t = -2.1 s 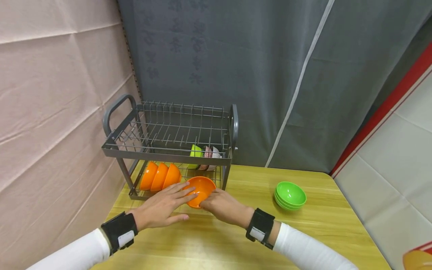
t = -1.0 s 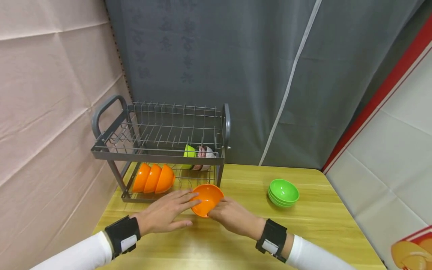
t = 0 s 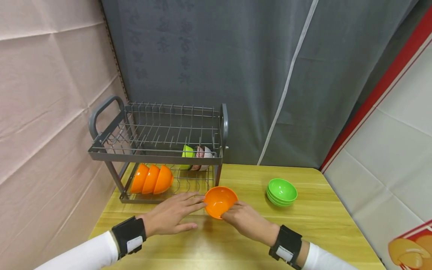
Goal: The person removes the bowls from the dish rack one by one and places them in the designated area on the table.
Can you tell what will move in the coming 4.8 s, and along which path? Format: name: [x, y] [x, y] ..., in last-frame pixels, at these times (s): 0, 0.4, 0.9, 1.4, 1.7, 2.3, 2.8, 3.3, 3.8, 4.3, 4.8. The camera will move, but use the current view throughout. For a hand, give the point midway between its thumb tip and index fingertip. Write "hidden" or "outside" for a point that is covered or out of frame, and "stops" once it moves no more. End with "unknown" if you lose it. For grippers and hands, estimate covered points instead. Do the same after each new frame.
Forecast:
orange bowl: [221, 202] [226, 200] [230, 200] [239, 194] [246, 187] [251, 184] [253, 188] stops
left hand: [203, 217] [209, 216] [215, 216] [216, 217] [216, 217] [214, 217] [212, 217] [211, 217] stops
right hand: [226, 225] [230, 223] [235, 224] [243, 215] [248, 207] [252, 201] [255, 205] [253, 206] [250, 198] [243, 197] [234, 203]

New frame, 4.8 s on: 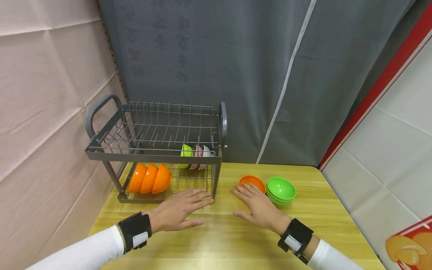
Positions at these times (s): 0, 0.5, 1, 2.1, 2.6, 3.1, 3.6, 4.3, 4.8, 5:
orange bowl: [162, 179] [162, 179] [162, 179] [162, 179] [162, 179] [162, 179] [163, 178] [166, 177] [174, 178] [176, 180]
left hand: [209, 214] [206, 212] [195, 211] [179, 211] [168, 191] [157, 176] [157, 180] [159, 181] [168, 183] [170, 184]
right hand: [234, 202] [226, 206] [217, 208] [198, 217] [197, 218] [197, 218] [197, 218] [198, 217] [200, 214] [201, 211]

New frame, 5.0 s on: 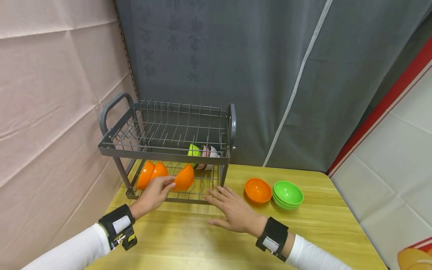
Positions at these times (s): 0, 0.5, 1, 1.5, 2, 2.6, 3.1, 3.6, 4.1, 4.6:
orange bowl: [183, 178] [186, 183] [190, 189] [192, 190] [194, 194] [195, 195] [197, 194] [197, 196] [199, 198] [203, 200]
left hand: [177, 183] [182, 194] [185, 206] [184, 208] [185, 212] [188, 212] [190, 208] unknown
right hand: [206, 211] [204, 203] [195, 205] [191, 209] [200, 217] [201, 218] [202, 218] [202, 218] [204, 220] [210, 223]

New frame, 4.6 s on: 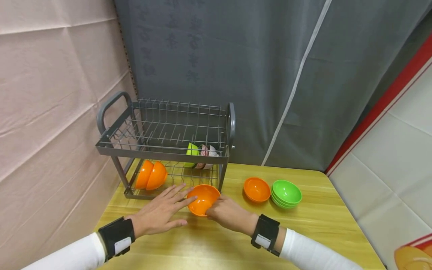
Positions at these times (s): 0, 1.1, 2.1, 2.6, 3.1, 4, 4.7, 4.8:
orange bowl: [203, 200] [214, 202] [232, 203] [237, 204] [249, 189] [259, 185] stops
right hand: [210, 222] [220, 224] [236, 226] [242, 226] [250, 210] [261, 202] [254, 201] [253, 197]

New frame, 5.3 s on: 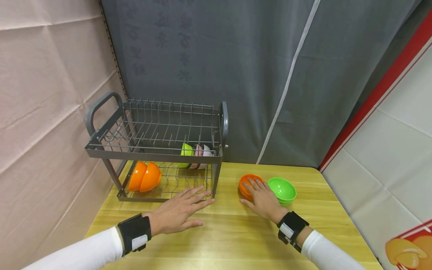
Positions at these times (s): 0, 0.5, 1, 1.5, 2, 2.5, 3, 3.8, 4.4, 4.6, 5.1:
right hand: [244, 193] [233, 202] [225, 209] [218, 211] [209, 211] [201, 212] unknown

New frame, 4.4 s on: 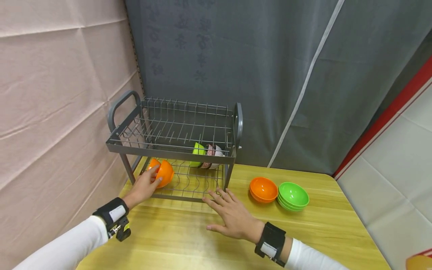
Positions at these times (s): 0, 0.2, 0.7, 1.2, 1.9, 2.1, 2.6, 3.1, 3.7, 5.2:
orange bowl: [165, 173] [165, 174] [164, 175] [176, 178] [185, 183] [184, 185] [186, 187] [188, 190] [189, 192] [199, 196]
left hand: [160, 173] [159, 176] [158, 177] [170, 179] [179, 192] [179, 196] [180, 203] [182, 207] [181, 210] [192, 213]
right hand: [205, 214] [206, 214] [206, 215] [208, 214] [211, 205] [212, 202] [204, 196] [191, 205] [195, 210] [206, 217]

